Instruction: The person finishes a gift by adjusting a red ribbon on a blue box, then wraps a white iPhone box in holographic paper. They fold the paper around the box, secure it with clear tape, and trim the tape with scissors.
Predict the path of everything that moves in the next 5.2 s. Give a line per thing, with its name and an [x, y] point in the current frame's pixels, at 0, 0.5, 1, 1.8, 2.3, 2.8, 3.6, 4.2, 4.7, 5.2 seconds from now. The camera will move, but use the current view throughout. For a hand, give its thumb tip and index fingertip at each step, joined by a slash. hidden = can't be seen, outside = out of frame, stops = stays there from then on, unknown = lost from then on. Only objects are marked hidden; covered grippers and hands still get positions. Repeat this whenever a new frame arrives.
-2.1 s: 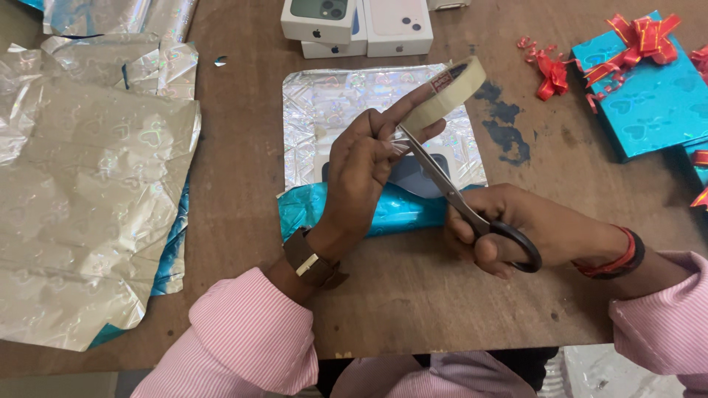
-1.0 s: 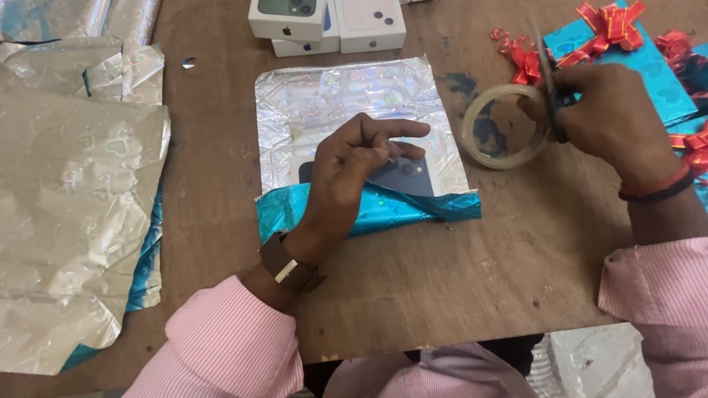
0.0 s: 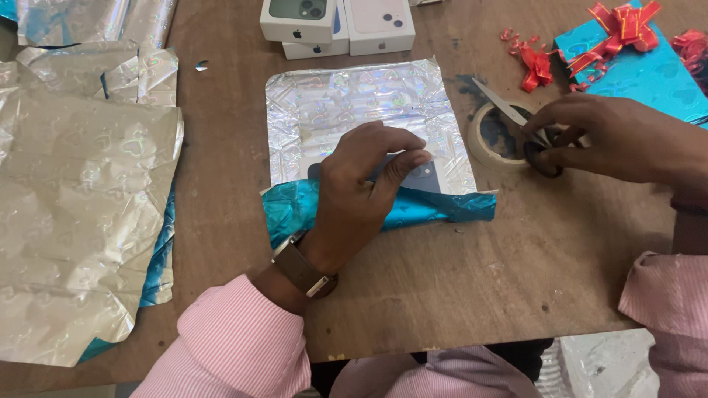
blue and silver holographic wrapping sheet: [372, 149] [372, 149] [372, 149] [363, 152] [354, 153] [354, 160] [359, 156] [362, 155] [358, 156] [367, 155]
small piece of clear tape: [425, 156] [440, 167] [449, 177] [377, 200] [358, 195] [296, 179] [316, 172] [321, 167] [321, 172] [322, 175]
left hand: [423, 155]/[414, 147] [437, 167]/[420, 154] [436, 172]/[417, 156] [410, 177]/[413, 147] [403, 167]/[403, 141] [388, 147]/[366, 131] [383, 178]/[358, 153] [379, 164]/[359, 157] stops
right hand: [543, 160]/[529, 127] [477, 167]/[452, 160] [468, 183]/[458, 178] [393, 218]/[385, 200] [403, 208]/[393, 165] [419, 190]/[417, 171] [438, 124]/[455, 107] [383, 261]/[394, 177] [389, 235]/[419, 135] [381, 245]/[390, 158]

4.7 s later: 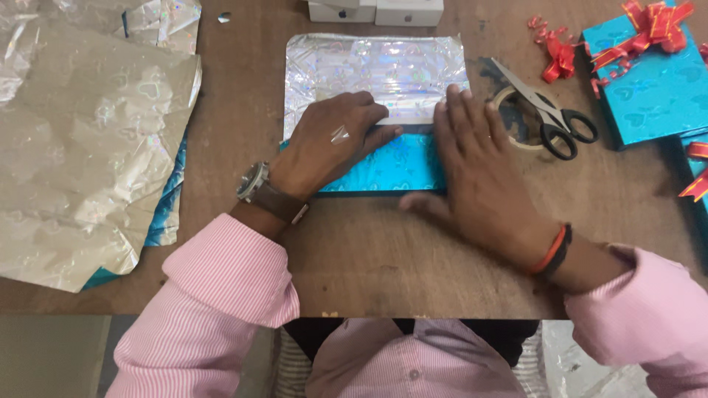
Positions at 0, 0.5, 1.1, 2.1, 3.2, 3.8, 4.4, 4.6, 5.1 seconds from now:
small piece of clear tape: [338, 134] [339, 137] [267, 139] [324, 163] [329, 154] [398, 108] [398, 129] [396, 130] [392, 131]
left hand: [398, 130]/[376, 125] [395, 128]/[380, 127] [324, 95]/[317, 81] [376, 154]/[370, 119] [364, 150]/[378, 135] [377, 138]/[371, 118] stops
right hand: [399, 202]/[442, 106] [389, 212]/[409, 127] [393, 205]/[411, 128] [405, 204]/[444, 102] [338, 162]/[334, 144] [403, 103]/[394, 110] [405, 128]/[402, 124] [402, 133]/[402, 128] [397, 131]/[395, 123]

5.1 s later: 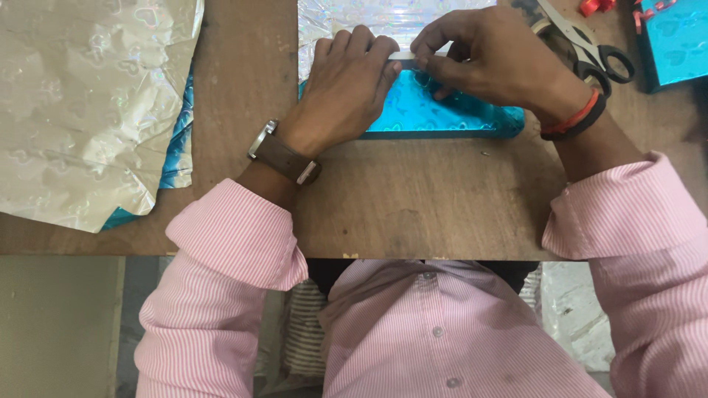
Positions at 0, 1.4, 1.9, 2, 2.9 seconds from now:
small piece of clear tape: [415, 61] [408, 52] [400, 55] [398, 58] hidden
right hand: [421, 60]/[418, 52] [418, 54]/[421, 40] [406, 52]/[414, 50] [403, 60]/[417, 50] outside

